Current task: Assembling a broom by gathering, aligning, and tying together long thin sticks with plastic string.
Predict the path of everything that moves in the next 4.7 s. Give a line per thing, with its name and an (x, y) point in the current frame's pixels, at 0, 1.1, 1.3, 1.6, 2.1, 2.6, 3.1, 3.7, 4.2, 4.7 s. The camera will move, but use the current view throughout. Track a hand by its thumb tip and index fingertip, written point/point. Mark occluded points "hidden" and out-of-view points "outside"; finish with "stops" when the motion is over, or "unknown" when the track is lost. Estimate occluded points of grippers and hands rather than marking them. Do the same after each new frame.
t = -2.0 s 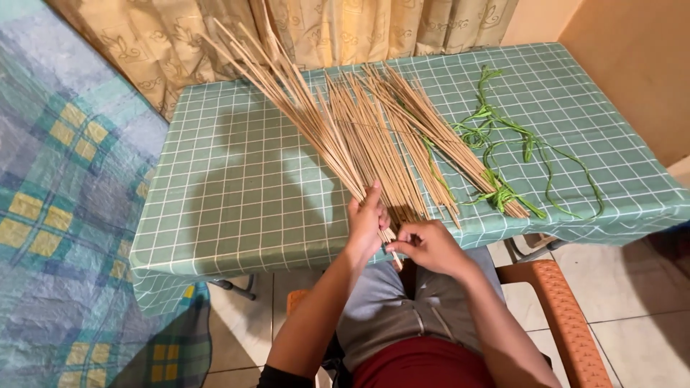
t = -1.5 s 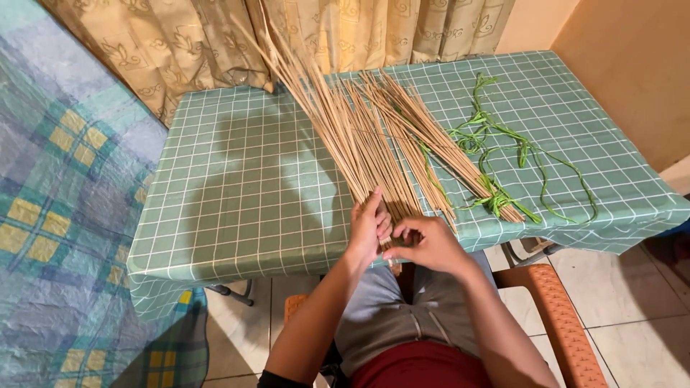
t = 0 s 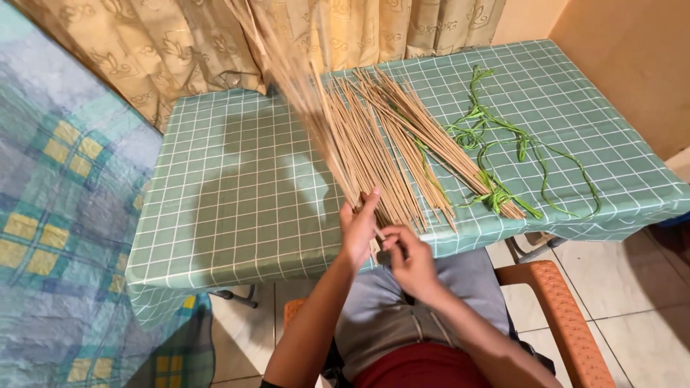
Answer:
bundle of long thin sticks: (318, 129) (319, 131) (319, 130) (319, 128) (321, 125) (321, 123) (302, 129) (298, 130) (308, 127) (311, 128)
thin brown stick: hidden hidden hidden hidden (397, 142) (349, 151) hidden hidden hidden hidden
left hand: (377, 186)/(370, 201) (376, 187)/(368, 205) (377, 189)/(368, 209) (378, 189)/(368, 207) (376, 189)/(367, 207) (377, 185)/(370, 202) (356, 178)/(362, 200) (350, 177)/(358, 206) (361, 180)/(362, 209) (360, 179)/(360, 206)
right hand: (390, 240)/(384, 229) (406, 205)/(410, 201) (410, 214)/(414, 203) (422, 210)/(418, 191) (435, 209)/(442, 210) (395, 241)/(385, 240) (382, 261)/(389, 257) (384, 274)/(390, 261) (407, 203)/(413, 199) (444, 200)/(448, 202)

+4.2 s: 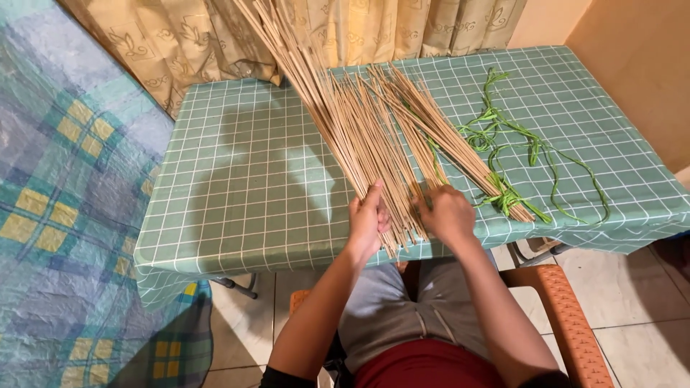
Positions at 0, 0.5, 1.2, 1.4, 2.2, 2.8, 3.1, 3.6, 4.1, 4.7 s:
bundle of long thin sticks: (327, 121) (329, 122) (333, 119) (314, 123) (327, 119) (336, 121) (338, 124) (309, 124) (312, 127) (325, 126)
thin brown stick: hidden (414, 136) (350, 140) hidden hidden hidden hidden hidden hidden hidden
thin brown stick: hidden hidden hidden hidden hidden (405, 135) (425, 121) hidden hidden hidden
left hand: (376, 176)/(375, 205) (375, 175)/(373, 202) (384, 179)/(380, 198) (380, 177)/(379, 198) (380, 177)/(373, 196) (386, 186)/(374, 210) (383, 186)/(374, 205) (376, 182)/(370, 197) (375, 180)/(365, 200) (385, 184)/(372, 203)
right hand: (418, 203)/(423, 199) (454, 202)/(458, 204) (386, 238)/(388, 240) (387, 238)/(393, 243) (385, 242)/(395, 241) (433, 192)/(435, 193) (456, 186)/(457, 189) (384, 241)/(386, 241) (393, 267)/(397, 249) (418, 218)/(424, 217)

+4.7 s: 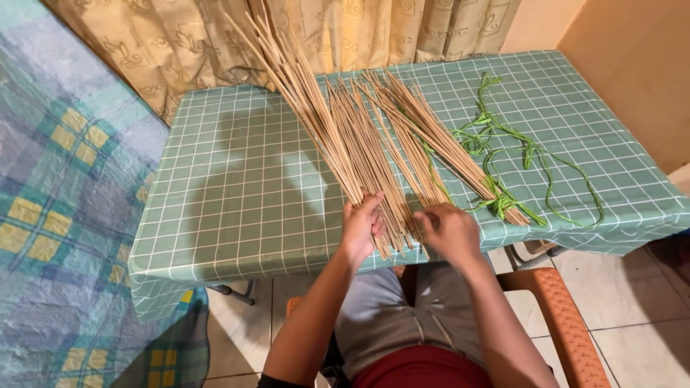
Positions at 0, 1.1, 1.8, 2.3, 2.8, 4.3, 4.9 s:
bundle of long thin sticks: (320, 131) (320, 126) (309, 132) (302, 132) (308, 126) (316, 126) (312, 136)
thin brown stick: (395, 153) (360, 153) hidden hidden hidden hidden hidden
left hand: (381, 189)/(368, 209) (369, 177)/(370, 202) (374, 182)/(374, 207) (363, 182)/(375, 200) (367, 183)/(380, 200) (375, 182)/(381, 202) (363, 182)/(371, 194)
right hand: (415, 222)/(420, 221) (401, 234)/(401, 238) (380, 253)/(376, 244) (429, 213)/(435, 209) (432, 210)/(436, 209) (384, 271)/(378, 270) (426, 204)/(430, 201)

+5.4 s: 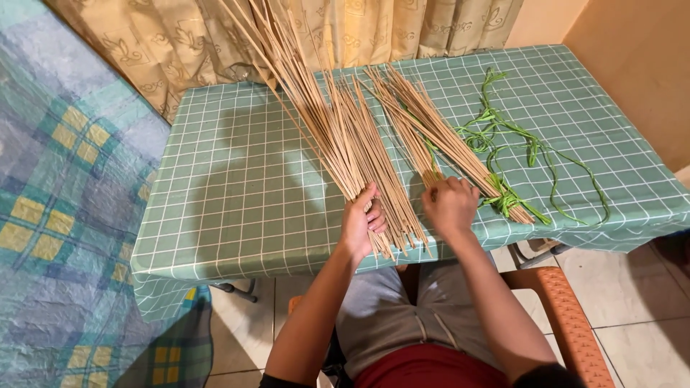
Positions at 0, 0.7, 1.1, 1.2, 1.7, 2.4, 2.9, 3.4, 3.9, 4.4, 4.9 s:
bundle of long thin sticks: (321, 129) (324, 129) (321, 128) (320, 131) (300, 125) (313, 129) (313, 123) (314, 127) (318, 130) (317, 130) (311, 125)
thick pale stick: hidden (411, 102) (342, 134) (332, 133) (329, 125) (323, 112) (333, 110) (332, 114) (337, 116) (336, 119) hidden
thin brown stick: hidden hidden hidden hidden hidden hidden hidden hidden (420, 148) (354, 153) hidden
left hand: (372, 182)/(376, 197) (376, 187)/(373, 204) (380, 179)/(378, 203) (381, 179)/(375, 201) (367, 178)/(371, 203) (374, 179)/(379, 211) (354, 178)/(369, 198) (375, 186)/(368, 205) (378, 189)/(369, 209) (381, 182)/(375, 206) (376, 180)/(381, 203)
right hand: (430, 191)/(433, 192) (454, 195)/(448, 197) (402, 222)/(396, 225) (393, 229)/(388, 233) (384, 245)/(395, 251) (389, 265)/(399, 241) (389, 261)/(389, 240) (442, 215)/(445, 213) (456, 209)/(459, 209) (406, 232)/(403, 217) (389, 240)/(387, 234)

